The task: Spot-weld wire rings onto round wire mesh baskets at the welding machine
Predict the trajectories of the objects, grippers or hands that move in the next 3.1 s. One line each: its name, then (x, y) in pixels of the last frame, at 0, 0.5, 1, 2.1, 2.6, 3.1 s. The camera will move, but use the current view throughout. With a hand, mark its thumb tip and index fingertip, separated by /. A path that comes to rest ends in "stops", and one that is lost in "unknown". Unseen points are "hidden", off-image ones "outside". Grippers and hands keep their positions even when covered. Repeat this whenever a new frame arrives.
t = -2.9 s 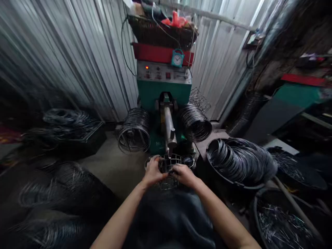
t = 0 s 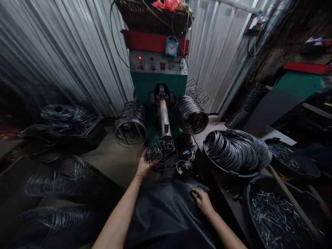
round wire mesh basket: (162, 153) (167, 170) (168, 174) (168, 163) (167, 160) (167, 156)
left hand: (158, 159)/(148, 149) (162, 179)/(156, 166) (164, 181)/(165, 173) (162, 168)/(162, 158) (163, 164)/(163, 151) (163, 159)/(163, 147)
right hand: (192, 193)/(190, 193) (179, 186)/(178, 178) (173, 177)/(167, 177) (170, 168)/(166, 166) (168, 163)/(165, 161) (175, 163)/(175, 157)

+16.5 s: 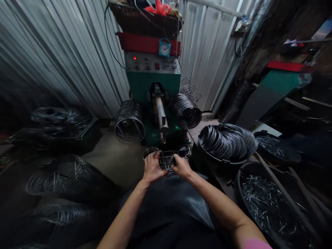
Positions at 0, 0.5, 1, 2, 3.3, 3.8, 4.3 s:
round wire mesh basket: (167, 162) (167, 160) (166, 157) (164, 148) (158, 149) (167, 160) (171, 162)
left hand: (165, 169)/(161, 151) (163, 166)/(158, 149) (162, 161)/(158, 145) (162, 149)/(156, 138) (156, 155)/(145, 146) (165, 167)/(161, 148) (167, 169)/(164, 150)
right hand: (172, 165)/(171, 162) (169, 167)/(165, 162) (168, 161)/(164, 160) (170, 152)/(170, 147) (185, 176)/(182, 175) (173, 163)/(172, 158) (173, 166)/(169, 165)

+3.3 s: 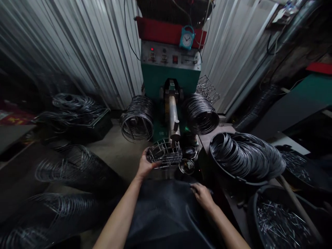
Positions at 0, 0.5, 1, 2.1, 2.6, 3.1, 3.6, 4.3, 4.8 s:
round wire mesh basket: (164, 154) (174, 170) (177, 173) (174, 166) (172, 160) (172, 155) (172, 154) (172, 151) (171, 150)
left hand: (162, 161)/(152, 148) (170, 177)/(168, 155) (172, 180)/(172, 158) (168, 172)/(169, 152) (166, 162)/(166, 145) unknown
right hand: (191, 190)/(188, 188) (179, 175)/(179, 169) (179, 178)/(175, 176) (174, 174)/(172, 172) (173, 163)/(170, 162) (173, 157)/(171, 156) (174, 156)/(171, 154) (177, 150)/(176, 150) (190, 156)/(188, 155)

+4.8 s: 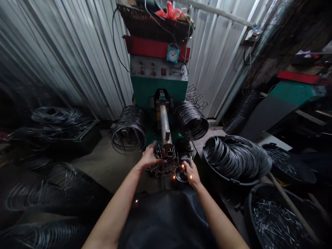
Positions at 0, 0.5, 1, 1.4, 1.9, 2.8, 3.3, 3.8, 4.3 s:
round wire mesh basket: (164, 158) (160, 161) (165, 177) (171, 179) (170, 182) (166, 181) (164, 175) (165, 167) (164, 163)
left hand: (162, 161)/(155, 143) (156, 167)/(148, 156) (162, 186)/(152, 164) (169, 187)/(164, 164) (168, 191)/(163, 166) (163, 188)/(160, 165) (161, 181)/(157, 160) (162, 171)/(159, 153) (162, 165)/(156, 149)
right hand: (183, 163)/(182, 162) (190, 176)/(188, 176) (192, 195)/(189, 195) (177, 182)/(177, 178) (177, 185)/(171, 182) (170, 188)/(166, 185) (168, 180)/(163, 178) (168, 169)/(164, 169) (170, 165)/(169, 159)

